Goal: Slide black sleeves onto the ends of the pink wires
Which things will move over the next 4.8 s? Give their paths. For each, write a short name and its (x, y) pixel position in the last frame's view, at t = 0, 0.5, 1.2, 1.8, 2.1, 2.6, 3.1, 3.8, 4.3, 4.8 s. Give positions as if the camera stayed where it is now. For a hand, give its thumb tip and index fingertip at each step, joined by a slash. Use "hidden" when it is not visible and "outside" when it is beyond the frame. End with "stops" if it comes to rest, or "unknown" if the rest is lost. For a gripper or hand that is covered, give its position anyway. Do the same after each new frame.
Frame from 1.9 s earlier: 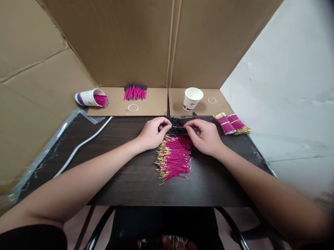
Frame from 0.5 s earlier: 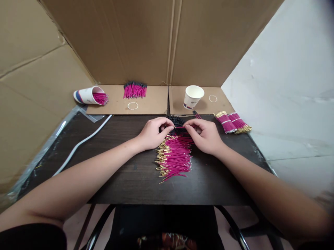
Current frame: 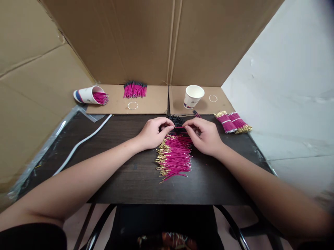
pink wire: (179, 128) (179, 128) (195, 115) (202, 116) (200, 117) (204, 120) (204, 120) hidden hidden hidden
black sleeve: (175, 127) (175, 127) (187, 113) (197, 111) (196, 111) (197, 111) (197, 111) hidden hidden hidden
right hand: (187, 127)/(183, 129) (186, 126)/(183, 128) (197, 116)/(196, 117) (204, 117)/(205, 121) (200, 118)/(201, 121) (178, 148)/(177, 148) (178, 148)/(176, 152) (184, 129)/(180, 128) (187, 128)/(184, 130) (187, 128)/(184, 131)

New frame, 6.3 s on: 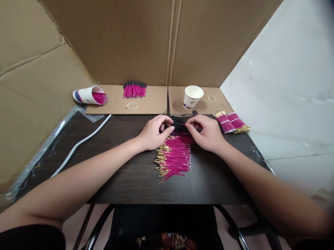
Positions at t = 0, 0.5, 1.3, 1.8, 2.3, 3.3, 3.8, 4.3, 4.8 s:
pink wire: (183, 124) (202, 115) hidden hidden hidden hidden hidden hidden hidden
bunch of sleeved pink wires: (196, 113) (196, 113) (200, 118) (199, 116) (197, 117) (158, 93) (138, 90) (128, 88) hidden
black sleeve: (177, 124) (196, 112) hidden hidden hidden hidden hidden hidden hidden
left hand: (172, 129)/(172, 126) (172, 130)/(171, 129) (173, 131)/(171, 131) (172, 131)/(171, 131) (173, 130)/(173, 132) (159, 108)/(159, 115) unknown
right hand: (188, 124)/(187, 127) (202, 113)/(201, 116) (195, 120)/(204, 120) (199, 118)/(202, 122) (197, 119)/(197, 123) (185, 122)/(184, 120) (184, 124)/(185, 123) (183, 124)/(184, 123) (186, 128)/(185, 127)

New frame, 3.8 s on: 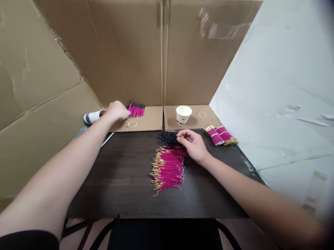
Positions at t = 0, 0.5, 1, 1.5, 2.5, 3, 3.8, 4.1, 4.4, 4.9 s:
bunch of sleeved pink wires: (137, 113) (130, 110) hidden hidden hidden hidden hidden hidden hidden hidden
right hand: (176, 138)/(178, 137) (176, 139)/(178, 138) (179, 142)/(178, 141) (176, 153)/(176, 154) (176, 153)/(175, 155) (181, 139)/(180, 141) (179, 139)/(182, 141) stops

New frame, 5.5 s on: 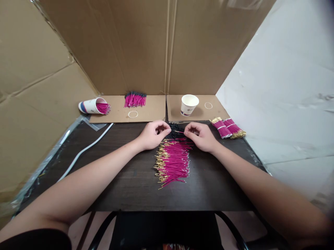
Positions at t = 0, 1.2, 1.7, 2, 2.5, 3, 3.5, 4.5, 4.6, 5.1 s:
pink wire: (180, 132) (179, 132) (178, 129) (177, 130) (178, 130) (177, 131) (177, 132) (191, 123) (193, 120) (197, 123)
black sleeve: hidden hidden hidden (171, 130) (172, 130) (172, 131) (173, 131) (184, 122) (188, 117) (195, 119)
right hand: (183, 133)/(186, 135) (183, 133)/(186, 135) (182, 130)/(184, 132) (182, 131)/(184, 133) (183, 130)/(184, 133) (182, 130)/(183, 134) (181, 132)/(182, 135) (191, 123)/(192, 125) (196, 120)/(196, 123) (197, 124)/(201, 127)

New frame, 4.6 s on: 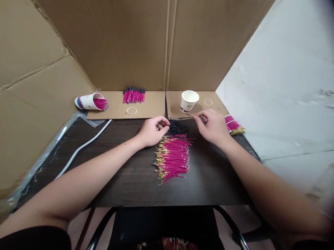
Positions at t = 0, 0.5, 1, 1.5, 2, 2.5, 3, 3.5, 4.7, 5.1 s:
black sleeve: (188, 114) (195, 116) stops
black sleeve: hidden hidden hidden hidden hidden hidden (169, 123) (171, 125) (174, 129) (174, 128)
left hand: (169, 128)/(169, 127) (169, 129)/(169, 128) (169, 132)/(170, 133) (171, 135)/(171, 136) (165, 127)/(166, 124) (168, 128)/(170, 126) (168, 125)/(169, 125) (170, 125)/(170, 125) (172, 129)/(172, 129) (173, 130)/(172, 128)
right hand: (195, 117)/(196, 120) (197, 121)/(201, 124) (183, 140)/(186, 141) (176, 151)/(174, 149) (177, 149)/(174, 151) (179, 147)/(178, 149) (186, 125)/(183, 127) (185, 126)/(184, 129) (183, 128)/(183, 132) (183, 129)/(182, 132)

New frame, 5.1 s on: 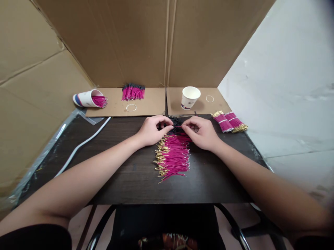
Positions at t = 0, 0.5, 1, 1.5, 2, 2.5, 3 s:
pink wire: (177, 126) (201, 115) (198, 116) stops
black sleeve: (174, 126) (196, 114) stops
right hand: (183, 126)/(183, 129) (202, 117)/(204, 122) (200, 118)/(203, 123) (186, 134)/(183, 135) (190, 137)/(189, 138) (190, 135)/(189, 137) (184, 128)/(179, 130)

